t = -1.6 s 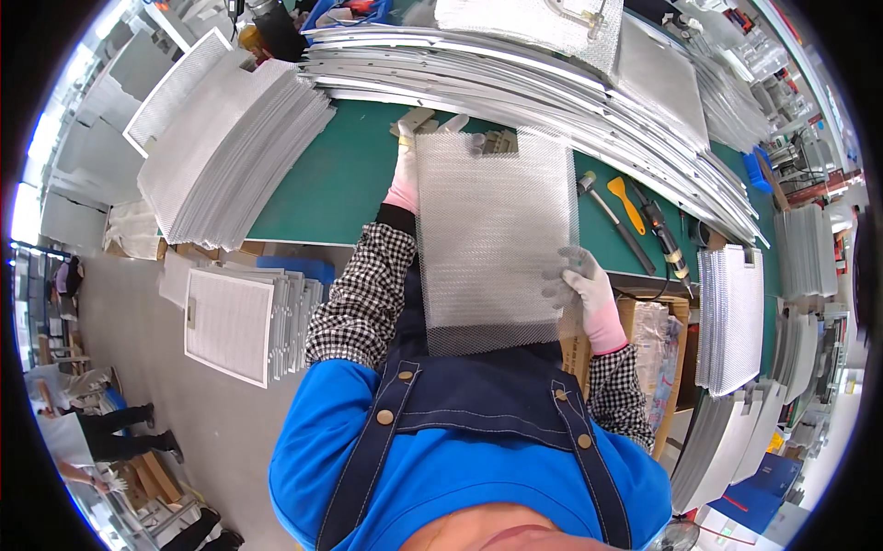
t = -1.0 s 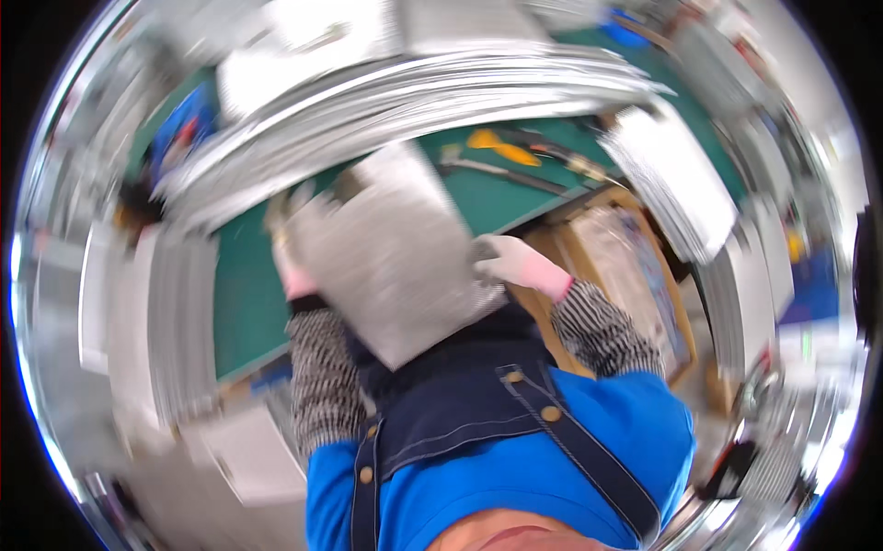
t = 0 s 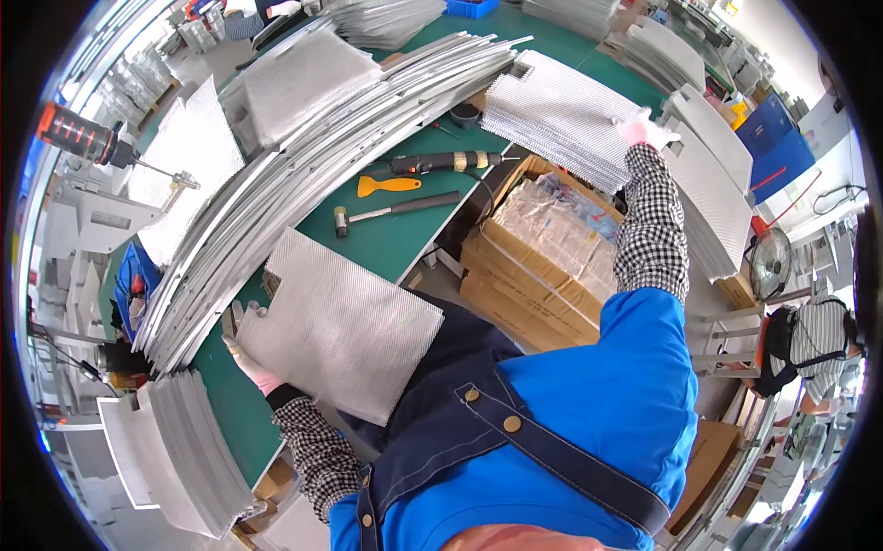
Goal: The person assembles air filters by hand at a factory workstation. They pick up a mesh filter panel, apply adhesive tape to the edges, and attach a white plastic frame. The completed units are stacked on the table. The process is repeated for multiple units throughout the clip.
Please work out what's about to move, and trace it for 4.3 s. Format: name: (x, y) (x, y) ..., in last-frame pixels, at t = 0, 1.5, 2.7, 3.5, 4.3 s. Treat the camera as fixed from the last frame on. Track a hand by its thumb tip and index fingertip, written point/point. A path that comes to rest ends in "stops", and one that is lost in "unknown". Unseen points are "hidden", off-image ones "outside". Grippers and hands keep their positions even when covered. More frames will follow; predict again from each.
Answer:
notched silver mesh filter panel: (345, 325) (341, 328) (287, 383) (347, 404) (344, 362)
notched shiny coarse mesh sheet: (568, 113) (420, 106) (254, 379) hidden hidden
olive plastic latch plate: (256, 299) (256, 299) (256, 299) (256, 299) (256, 220)
left hand: (226, 337)/(234, 306) (223, 340)/(233, 307) (146, 431)/(148, 381) (313, 479)/(321, 377) (250, 380)/(272, 318)
right hand: (608, 112)/(640, 104) (529, 98)/(532, 67) (345, 327)/(322, 286) (375, 269)/(353, 261) (289, 203)/(285, 195)

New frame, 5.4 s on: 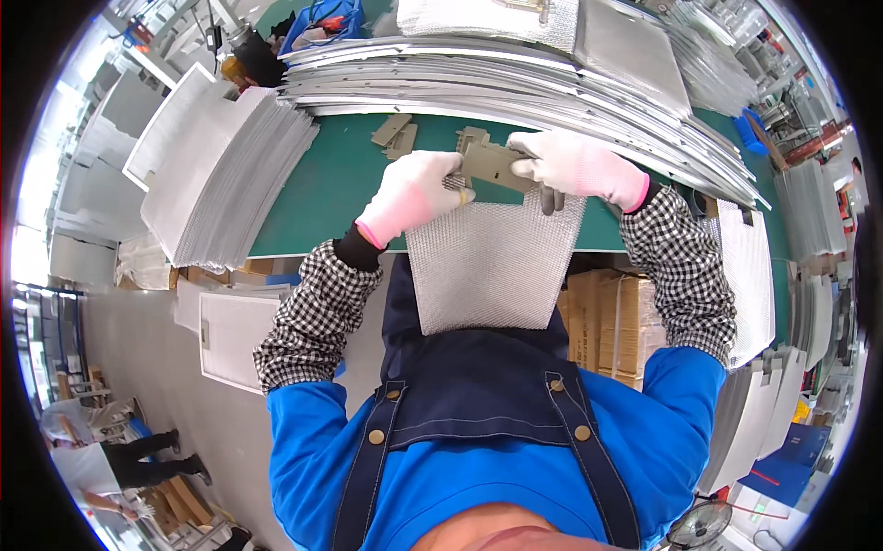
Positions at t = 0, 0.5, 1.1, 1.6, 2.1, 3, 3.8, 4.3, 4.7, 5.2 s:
olive plastic latch plate: (497, 165) (484, 162) (496, 185) (515, 188) (491, 175) (501, 188) (498, 209) (493, 211) (493, 211) (444, 285)
long silver-white frame strip: hidden hidden hidden hidden hidden (465, 137) (459, 189) (485, 188) (488, 190) (502, 192)
left hand: (469, 197)/(455, 176) (458, 176)/(453, 157) (456, 177)/(459, 162) (480, 205)/(493, 173) (441, 168)/(441, 152) (431, 178)/(440, 172) (439, 203)/(433, 190) (420, 216)/(410, 184) (419, 214)/(411, 187) (468, 228)/(446, 212)
right hand: (522, 169)/(506, 154) (521, 170)/(500, 138) (528, 182)/(516, 171) (531, 188)/(529, 180) (502, 158)/(484, 140) (562, 143)/(560, 127) (515, 198)/(506, 180) (565, 200)/(562, 185) (578, 209)/(579, 182) (601, 203)/(599, 194)

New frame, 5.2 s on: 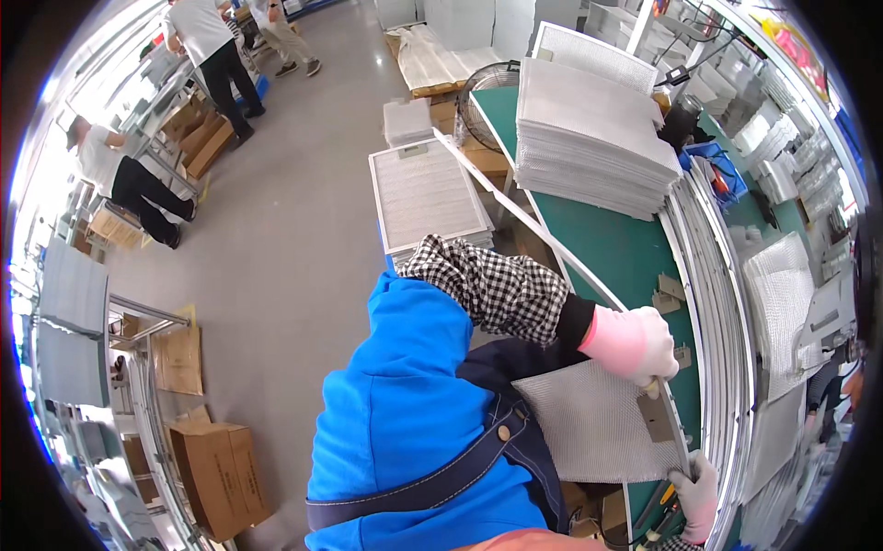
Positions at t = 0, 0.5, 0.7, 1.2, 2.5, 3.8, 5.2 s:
notched silver mesh filter panel: (596, 420) (614, 411) (610, 400) (610, 382) (617, 411) (602, 394) (595, 442)
olive plastic latch plate: (657, 416) (684, 386) (679, 362) (671, 330) (680, 396) (666, 445) hidden
long silver-white frame strip: (669, 406) (705, 378) (701, 355) (691, 321) (696, 392) (674, 452) (672, 497)
left hand: (644, 395)/(647, 372) (681, 356)/(677, 334) (670, 339)/(666, 315) (659, 308)/(652, 288) (577, 373)/(578, 364) (624, 316)/(625, 308) (622, 345)/(626, 341)
right hand: (675, 478)/(681, 473) (716, 448)/(719, 438) (687, 445)/(686, 432) (658, 433)/(662, 419) (629, 474)/(632, 468) (537, 454)/(539, 446) (630, 370)/(634, 371)

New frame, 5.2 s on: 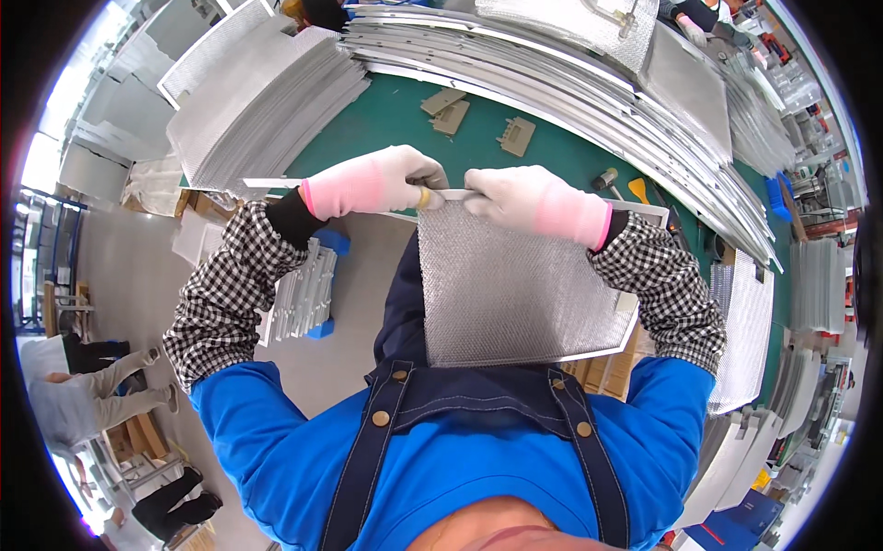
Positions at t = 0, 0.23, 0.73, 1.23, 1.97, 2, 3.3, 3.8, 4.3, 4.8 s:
notched silver mesh filter panel: (521, 285) (518, 283) (520, 288) (477, 231) (495, 267) (484, 267) (473, 281) (442, 264) (568, 154) (503, 237)
olive plastic latch plate: hidden hidden hidden (554, 180) (389, 265) (381, 270) hidden (353, 311) (540, 211) (510, 319)
long silver-white frame strip: (648, 241) (645, 233) (648, 235) (567, 171) (375, 235) (362, 253) (357, 252) (344, 317) (539, 217) (512, 327)
left hand: (433, 204)/(438, 194) (423, 207)/(440, 190) (414, 217)/(437, 199) (352, 232)/(353, 233) (422, 305)/(430, 291) (433, 251)/(445, 236) (528, 220)/(532, 206) (465, 189)/(453, 183) (450, 65)/(451, 83) (468, 124)/(451, 61)
right hand: (470, 206)/(481, 199) (468, 212)/(481, 196) (479, 226)/(484, 211) (527, 318)/(531, 289) (539, 209)/(532, 199) (528, 209)/(522, 200) (579, 229)/(581, 233) (560, 339)/(557, 318) (695, 181)/(691, 174) (566, 153)/(564, 146)

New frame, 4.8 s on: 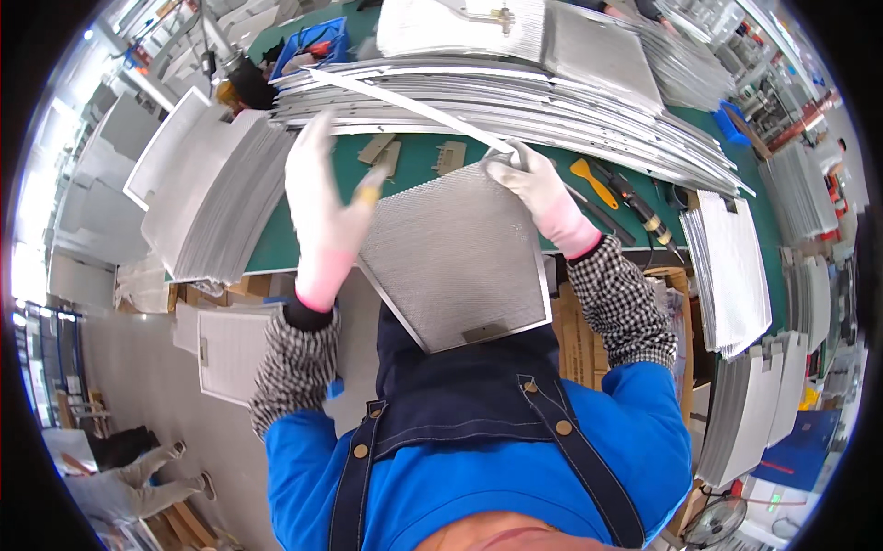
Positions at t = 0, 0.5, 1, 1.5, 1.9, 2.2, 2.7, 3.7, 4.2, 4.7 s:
notched silver mesh filter panel: (455, 259) (442, 263) (492, 263) (484, 267) (488, 270) (488, 272) (473, 268) (399, 180) (342, 168) (342, 168)
olive plastic latch plate: (484, 332) (478, 327) (487, 331) (475, 329) (471, 328) (470, 329) (473, 328) (340, 234) (277, 187) (274, 186)
long silver-white frame strip: (488, 339) (481, 332) (487, 338) (475, 335) (472, 332) (469, 333) (473, 335) (245, 186) (262, 187) (258, 185)
small black-handled mallet: (596, 212) (596, 212) (596, 212) (596, 212) (596, 212) (596, 212) (596, 212) (596, 212) (540, 164) (505, 118)
left hand: (387, 169)/(353, 119) (442, 192)/(430, 176) (453, 197)/(447, 181) (460, 207)/(445, 170) (466, 207)/(403, 152) (443, 227)/(445, 206) (407, 211)/(404, 183) (479, 97)/(474, 75) (482, 132)/(450, 96) (484, 135)/(454, 118)
right hand: (489, 163)/(488, 156) (457, 178)/(450, 160) (505, 195)/(497, 174) (484, 207)/(481, 194) (498, 217)/(470, 196) (504, 220)/(473, 203) (446, 212)/(435, 184) (549, 146)/(546, 136) (561, 134)/(545, 137) (521, 112)/(506, 86)

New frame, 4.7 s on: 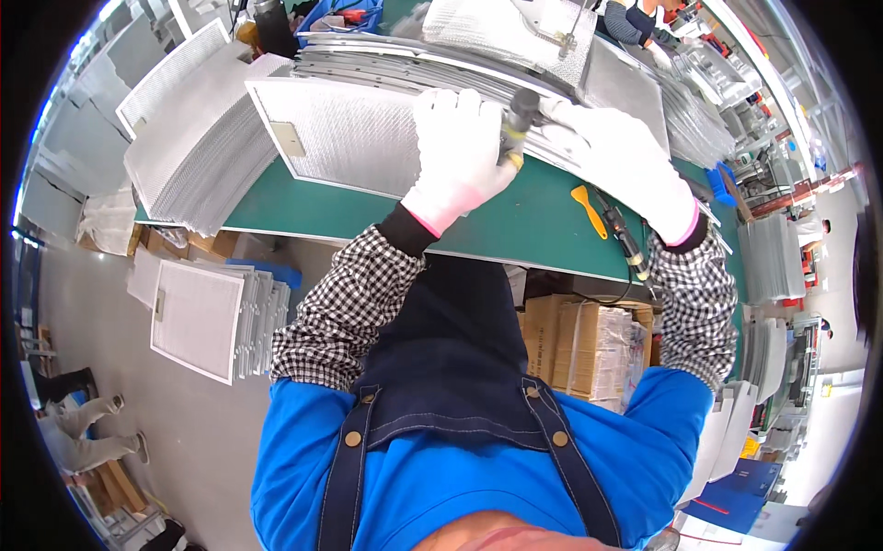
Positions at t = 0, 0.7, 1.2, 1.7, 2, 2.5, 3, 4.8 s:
notched silver mesh filter panel: (366, 138) (361, 139) (364, 142) (367, 140) (382, 135) (392, 132) (394, 127) (392, 191)
olive plastic latch plate: (288, 139) (288, 142) (294, 138) (308, 126) (314, 121) (318, 114) (324, 110) hidden
long silver-white frame strip: (272, 134) (272, 140) (278, 133) (294, 119) (298, 114) (303, 107) (309, 100) (368, 112)
small black-handled mallet: (579, 138) (537, 191) (551, 208) (584, 212) (585, 224) stops
power drill with grey guide bracket: hidden hidden hidden outside outside (580, 31) (618, 60) hidden
left hand: (515, 142)/(493, 119) (506, 136)/(486, 115) (495, 155)/(485, 139) (508, 177)/(497, 162) (524, 173)/(515, 149) (533, 158)/(526, 123) (525, 166)/(527, 147) (268, 138)/(273, 121)
right hand: (565, 132)/(556, 103) (562, 163)/(545, 162) (556, 176)/(533, 191) (575, 189)/(576, 166) outside outside outside unknown

